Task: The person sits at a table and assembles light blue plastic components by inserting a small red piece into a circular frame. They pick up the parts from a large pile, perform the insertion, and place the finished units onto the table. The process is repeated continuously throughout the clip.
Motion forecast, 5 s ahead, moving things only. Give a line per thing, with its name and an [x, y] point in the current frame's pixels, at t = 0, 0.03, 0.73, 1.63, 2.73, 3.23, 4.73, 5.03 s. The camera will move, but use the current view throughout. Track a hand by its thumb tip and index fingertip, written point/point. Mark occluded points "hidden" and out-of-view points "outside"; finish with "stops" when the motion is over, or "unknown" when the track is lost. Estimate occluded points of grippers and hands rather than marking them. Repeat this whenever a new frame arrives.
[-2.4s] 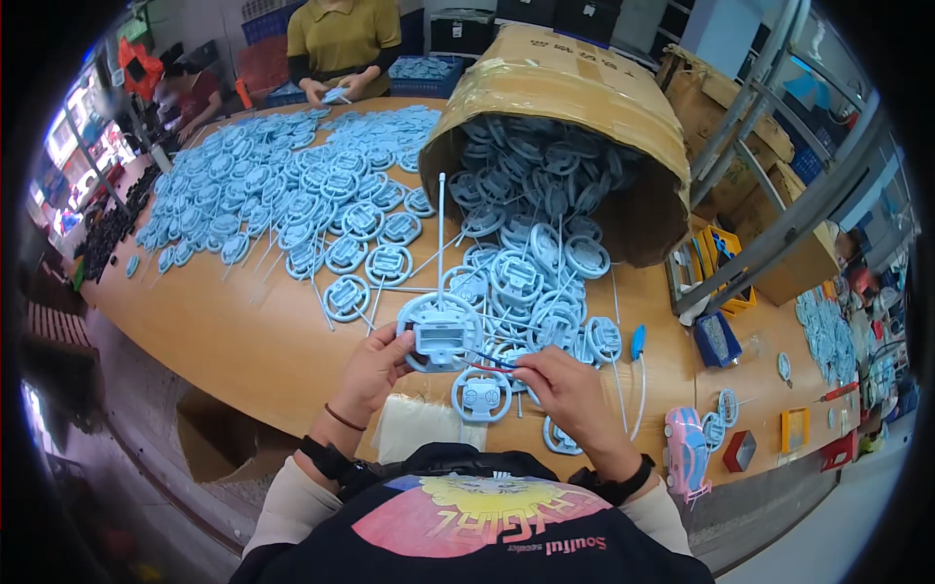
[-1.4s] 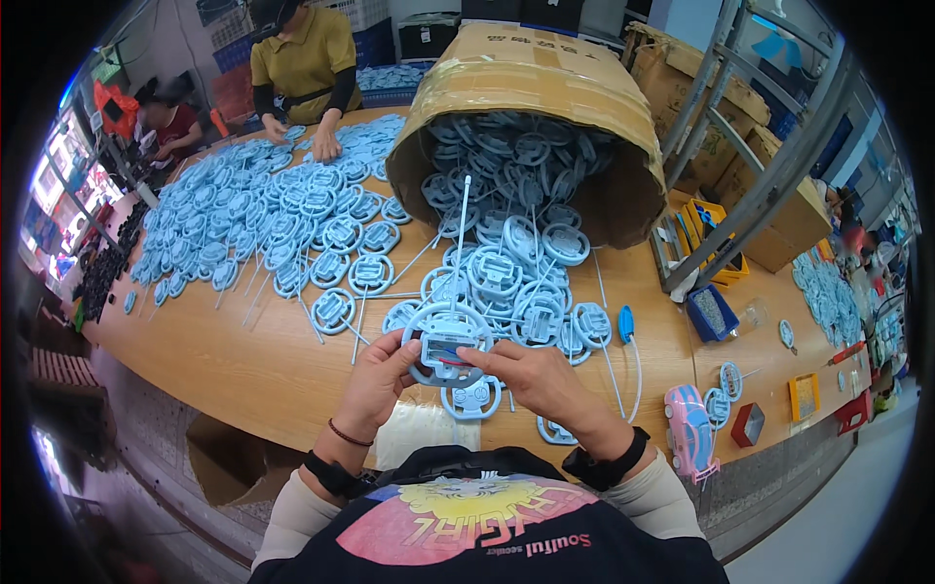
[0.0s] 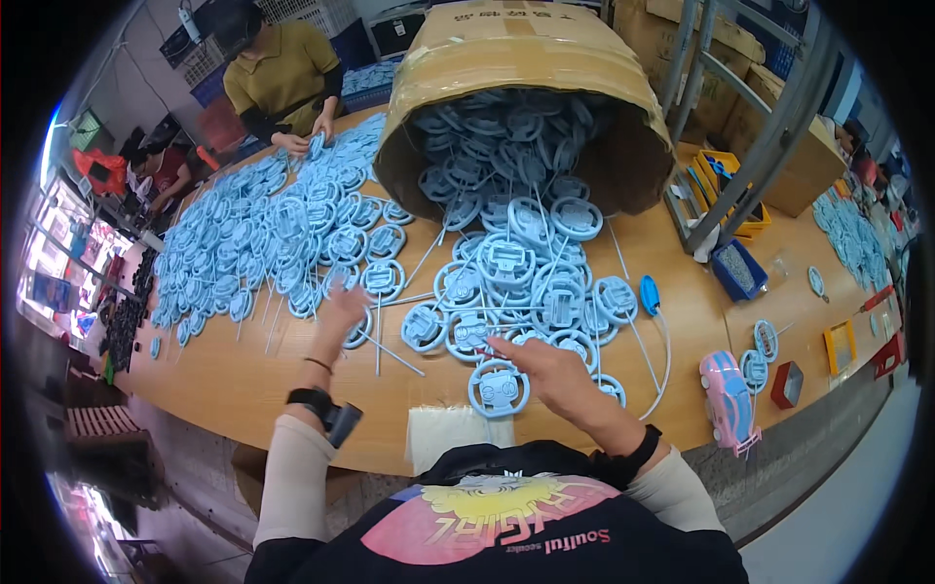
red and blue wired probe tool: [484, 349] [485, 350] [485, 377] [488, 391] [464, 382] [471, 365] [545, 329] [534, 342]
light blue steering-wheel remote with antenna: [424, 327] [424, 327] [431, 331] [432, 370] [477, 372] [486, 357] hidden hidden
light blue steering-wheel remote with antenna: [498, 388] [498, 388] [498, 388] [498, 388] [498, 388] [498, 388] [478, 384] [472, 394]
left hand: [357, 307]/[355, 289] [389, 313]/[379, 292] [431, 319]/[424, 322] [429, 361]/[424, 360] [412, 355]/[446, 345] [426, 338]/[454, 335] [512, 395]/[511, 366] [435, 351]/[423, 351]
right hand: [524, 370]/[495, 345] [523, 370]/[495, 345] [509, 389]/[486, 369] [514, 401]/[492, 387] [499, 394]/[470, 376] [502, 379]/[476, 363] [566, 344]/[555, 320] [553, 354]/[539, 334]

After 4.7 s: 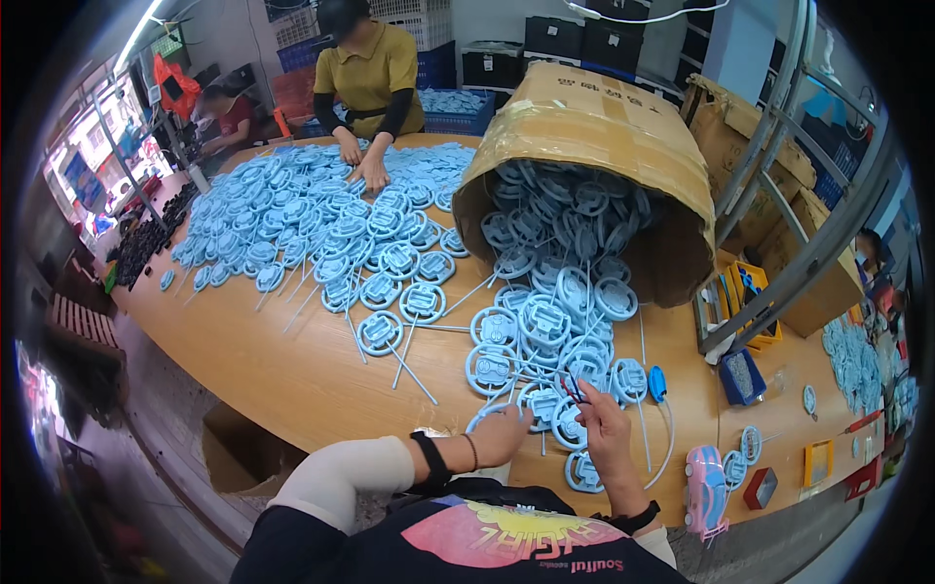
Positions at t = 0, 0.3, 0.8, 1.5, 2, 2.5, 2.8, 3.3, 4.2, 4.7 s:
red and blue wired probe tool: [571, 390] [561, 398] [532, 425] [519, 413] [501, 396] [493, 405] [475, 423] [540, 400] [504, 400] [500, 404]
light blue steering-wheel remote with antenna: [489, 423] [482, 430] [474, 431] [467, 382] [504, 383] [496, 393] [423, 406] hidden hidden hidden
light blue steering-wheel remote with antenna: [492, 369] [492, 369] [492, 369] [492, 369] [492, 369] [492, 369] [492, 369] [492, 369] [503, 385] [498, 389]
left hand: [516, 442]/[523, 415] [462, 382]/[448, 378] [477, 426]/[454, 403] [444, 373]/[454, 370] [477, 366]/[490, 362] [457, 367]/[482, 372] [405, 377]/[418, 379] [448, 361]/[465, 343] [481, 365]/[488, 366] [470, 364]/[491, 372]
right hand: [585, 408]/[583, 384] [574, 414]/[568, 393] [543, 440]/[536, 422] [535, 427]/[526, 405] [528, 413]/[508, 398] [503, 422]/[496, 406] [489, 437]/[481, 424] [552, 414]/[548, 395] [522, 417]/[512, 398] [516, 420]/[509, 402]

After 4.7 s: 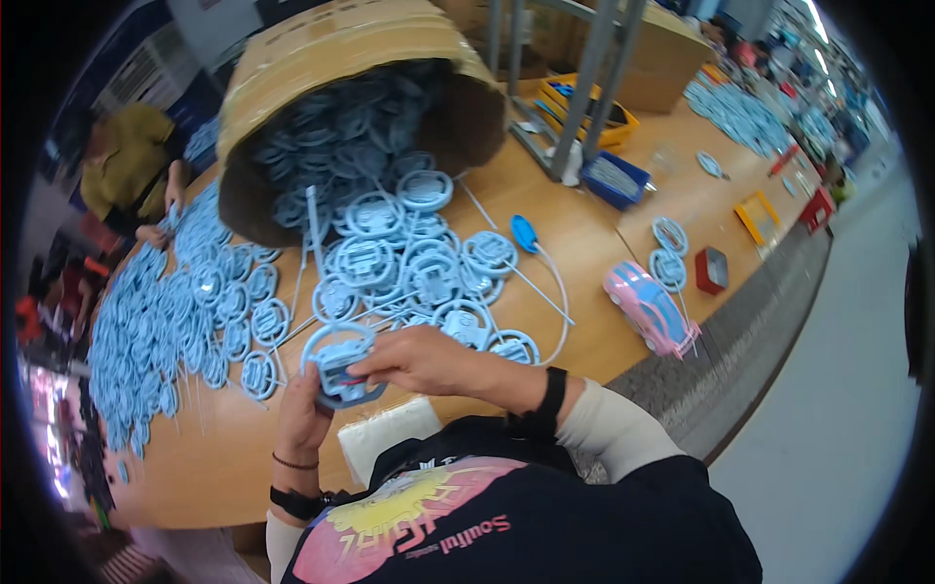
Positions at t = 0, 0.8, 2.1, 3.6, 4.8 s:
red and blue wired probe tool: [351, 378] [400, 363] [390, 312] [365, 376] [525, 276]
light blue steering-wheel remote with antenna: [417, 335] [417, 335] [345, 321] [358, 363] hidden
left hand: [306, 360]/[335, 350] [280, 327]/[274, 323] [304, 341]/[328, 329] [331, 362]/[358, 349] [507, 404]/[538, 345]
right hand: [377, 381]/[357, 371] [419, 371]/[401, 359] [391, 328]/[392, 312] [397, 375]/[362, 369] [539, 301]/[531, 274]

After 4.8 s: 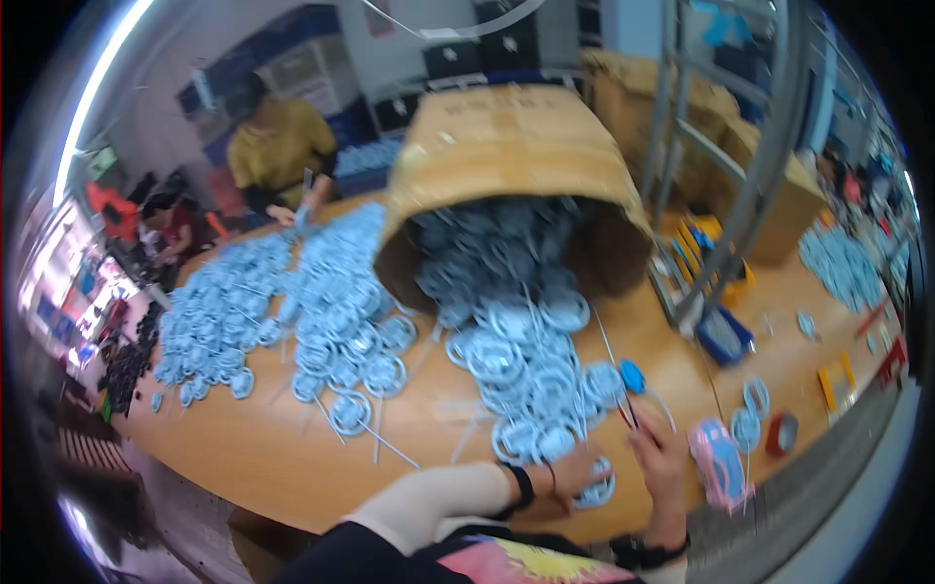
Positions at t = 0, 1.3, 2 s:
red and blue wired probe tool: [628, 415] [512, 413] [474, 445]
light blue steering-wheel remote with antenna: [592, 480] [478, 394] [470, 428]
left hand: [566, 513]/[612, 469] [456, 406]/[470, 394] [433, 429]/[450, 420]
right hand: [633, 439]/[633, 414] [534, 429]/[519, 409] [503, 453]/[481, 445]

